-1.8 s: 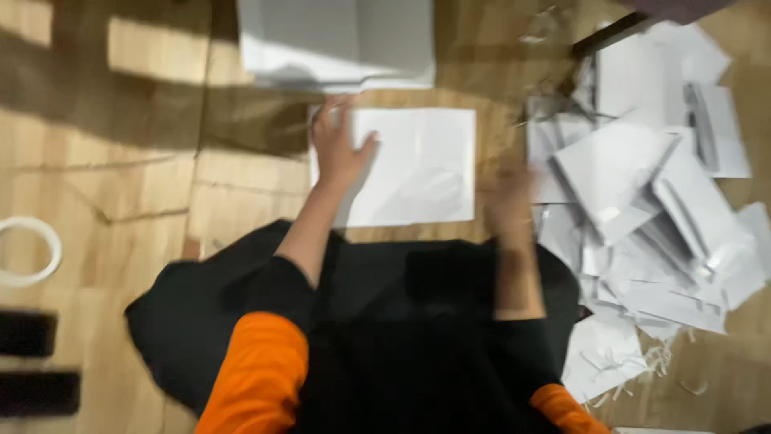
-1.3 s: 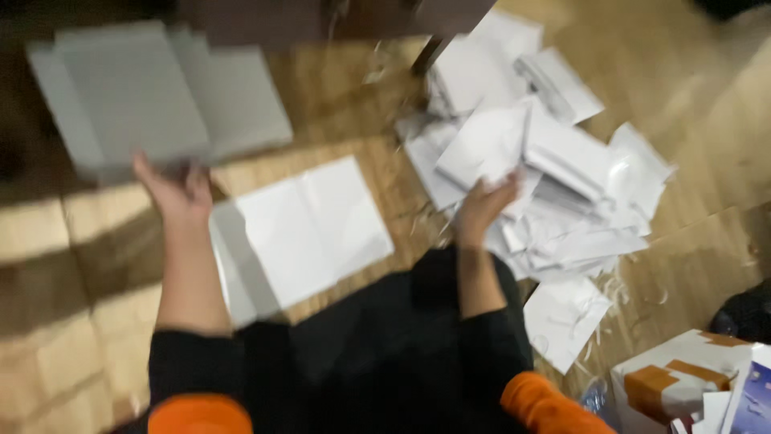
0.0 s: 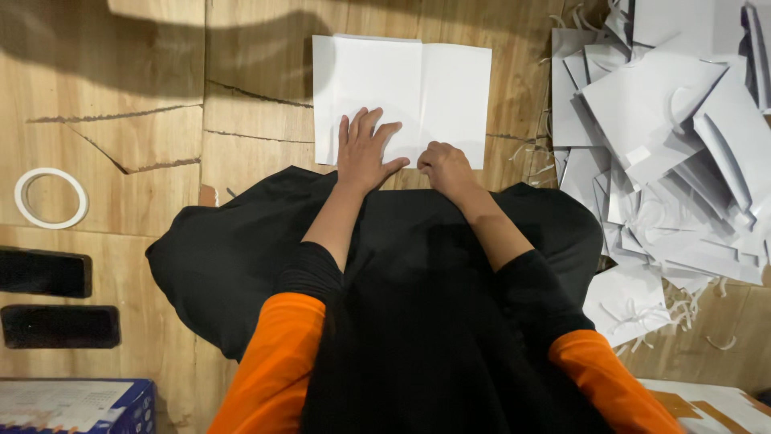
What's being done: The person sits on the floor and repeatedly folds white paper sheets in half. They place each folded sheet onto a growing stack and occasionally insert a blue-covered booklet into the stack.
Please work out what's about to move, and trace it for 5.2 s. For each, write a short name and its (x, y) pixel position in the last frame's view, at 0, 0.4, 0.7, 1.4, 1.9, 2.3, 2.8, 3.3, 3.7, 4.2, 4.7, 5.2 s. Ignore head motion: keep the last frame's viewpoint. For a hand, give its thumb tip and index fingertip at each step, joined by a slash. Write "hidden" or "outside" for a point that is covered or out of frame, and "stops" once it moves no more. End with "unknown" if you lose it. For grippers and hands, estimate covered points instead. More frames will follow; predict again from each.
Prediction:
white folded paper sheet with blue printed side: (402, 102) (404, 103) (403, 100) (413, 92) (464, 107) (503, 83) (428, 115) (428, 113) (425, 81) (427, 76) (422, 96) (425, 100)
left hand: (409, 163)/(398, 127) (409, 161)/(399, 126) (408, 158)/(399, 129) (393, 133)/(385, 130) (354, 135)/(356, 123) (382, 61)/(379, 53) (363, 129)/(366, 125) (366, 146)/(368, 126) (373, 132)/(364, 131) (364, 128)/(363, 126) (368, 150)/(360, 146) (376, 154)/(367, 96)
right hand: (420, 169)/(421, 166) (419, 165)/(419, 167) (450, 171)/(456, 164) (626, 155)/(630, 155) (525, 147)/(536, 111) (557, 75)/(571, 79) (481, 134)/(480, 128) (477, 137)/(483, 128) (476, 133)/(488, 136) (471, 124)/(485, 125) (447, 135)/(441, 95) (372, 126)/(386, 86)

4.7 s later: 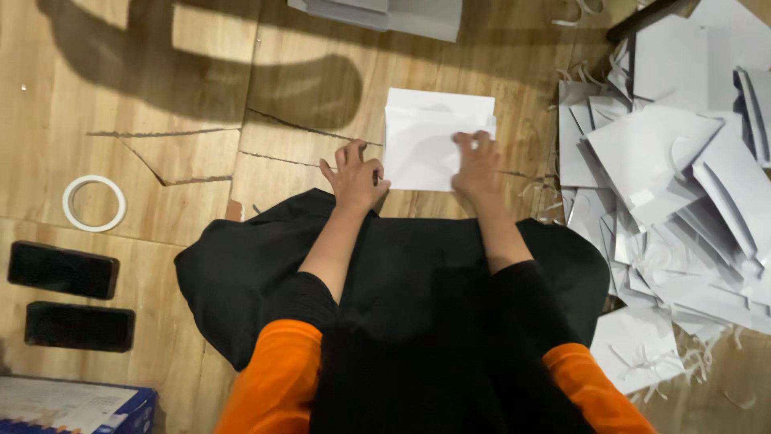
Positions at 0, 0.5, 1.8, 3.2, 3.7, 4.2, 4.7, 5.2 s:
white folded paper sheet with blue printed side: (438, 140) (443, 146) (417, 141) (418, 146) (397, 160) (662, 118) (645, 149) (645, 149)
left hand: (386, 185)/(379, 181) (393, 189)/(389, 137) (464, 189)/(461, 157) (461, 194)/(458, 176) (445, 195)/(441, 167) (354, 51)/(358, 41) outside (363, 26)/(348, 15)
right hand: (460, 176)/(456, 140) (391, 163)/(407, 129) (466, 180)/(469, 175) (477, 154)/(501, 143) (441, 192)/(458, 184) (640, 170)/(628, 182) (506, 152)/(510, 141) (497, 152)/(497, 142)

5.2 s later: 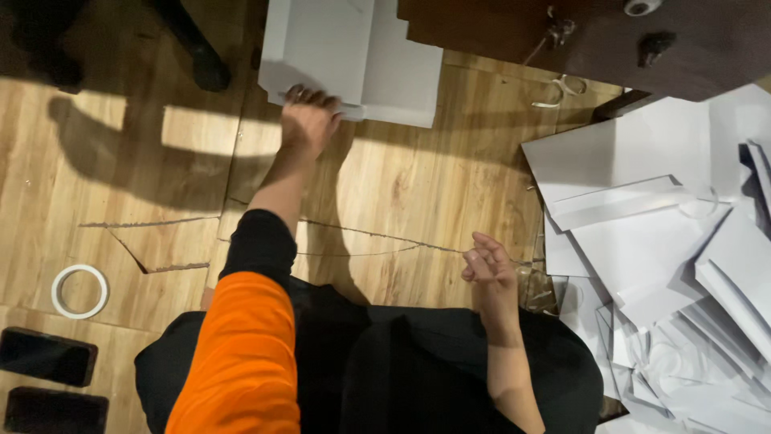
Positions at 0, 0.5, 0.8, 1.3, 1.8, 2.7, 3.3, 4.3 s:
white folded paper sheet with blue printed side: (349, 58) (353, 57) (346, 48) (391, 186) (439, 233) (440, 202) (420, 215) (428, 223)
left hand: (342, 115)/(329, 105) (323, 102)/(327, 113) (326, 81)/(328, 96) (393, 242)/(389, 239) (409, 258)/(388, 237) (336, 152)/(323, 119) (399, 267)/(391, 247) (413, 221)/(398, 156)
right hand: (470, 252)/(473, 236) (466, 253)/(463, 239) (465, 252)/(465, 241) (433, 268)/(432, 258) (497, 251)/(518, 249) (509, 248)/(520, 249) (417, 282)/(412, 262) (405, 199)/(421, 154)

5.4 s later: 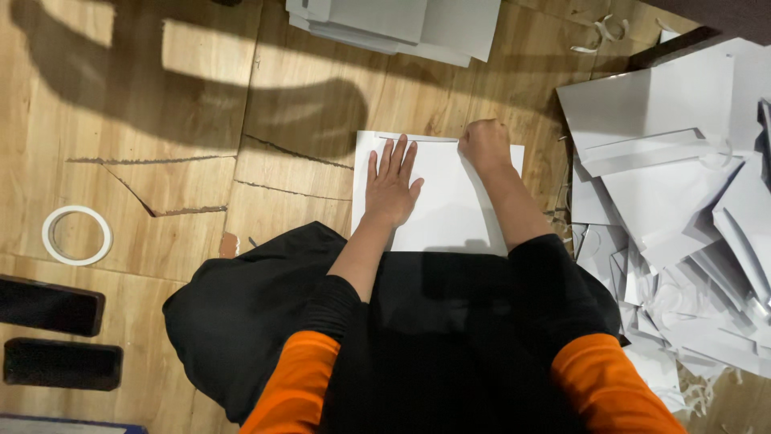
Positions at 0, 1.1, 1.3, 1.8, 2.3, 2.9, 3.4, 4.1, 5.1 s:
white folded paper sheet with blue printed side: (438, 195) (431, 170) (427, 169) (428, 163) (430, 164) (432, 166) (435, 165) (556, 126) (442, 155)
thin white tape backing strip: (455, 141) (629, 154) (638, 169) (662, 209) stops
left hand: (422, 177)/(413, 146) (414, 152)/(407, 116) (417, 177)/(413, 138) (424, 224)/(412, 187) (425, 223)/(414, 187) (425, 222)/(414, 186) (434, 218)/(426, 220) (430, 158)/(429, 154) (385, 197)/(379, 196)
right hand: (469, 139)/(469, 143) (646, 158)/(644, 153) (629, 204)/(657, 189) (440, 228)/(441, 221) (438, 224)/(439, 226) (448, 240)/(444, 226) (644, 240)/(688, 242) (594, 180)/(608, 178) (482, 202)/(505, 199)

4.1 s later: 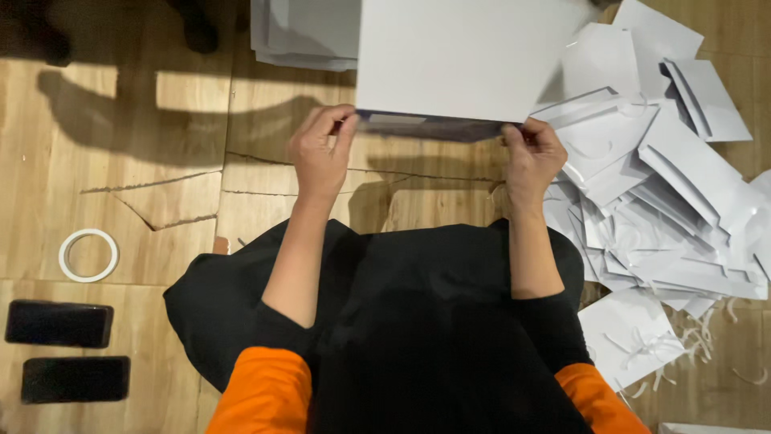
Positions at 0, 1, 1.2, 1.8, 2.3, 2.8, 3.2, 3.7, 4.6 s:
white folded paper sheet with blue printed side: (452, 78) (399, 147) (399, 148) (404, 157) (416, 165) (420, 169) (387, 168) stops
left hand: (356, 115)/(354, 111) (352, 188)/(347, 188) (354, 189)/(345, 188) (358, 201)/(347, 171) (359, 203)/(347, 156) (360, 205)/(337, 148) (418, 198)/(412, 168) (427, 200)/(419, 173) (423, 205)/(420, 194)
right hand: (507, 125)/(515, 120) (439, 180)/(459, 175) (420, 179)/(463, 145) (394, 192)/(395, 138) (348, 176)/(363, 145) (361, 144)/(381, 129) (443, 193)/(436, 187) (435, 196)/(448, 182) (435, 173)/(460, 159)

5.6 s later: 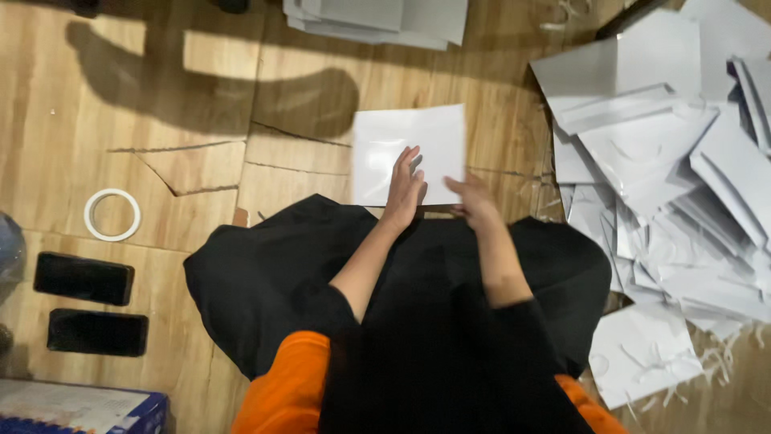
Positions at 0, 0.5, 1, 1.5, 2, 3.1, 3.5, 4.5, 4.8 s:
white folded paper sheet with blue printed side: (408, 154) (711, 151) stops
white creased paper sheet: (379, 18) (379, 18) outside (435, 108) (430, 141) (423, 152) (425, 156) (421, 151) (420, 141)
left hand: (420, 169)/(417, 148) (381, 84)/(383, 75) (379, 37)/(377, 33) (431, 174)/(437, 159) (407, 196)/(407, 182) (414, 145)/(396, 113) stops
right hand: (442, 176)/(453, 172) (516, 146)/(511, 156) (445, 168)/(446, 160) (443, 183)/(442, 162) (434, 198)/(447, 197) (464, 133)/(459, 127) (462, 130)/(467, 136) (455, 132)/(456, 127) (472, 122)/(472, 126)

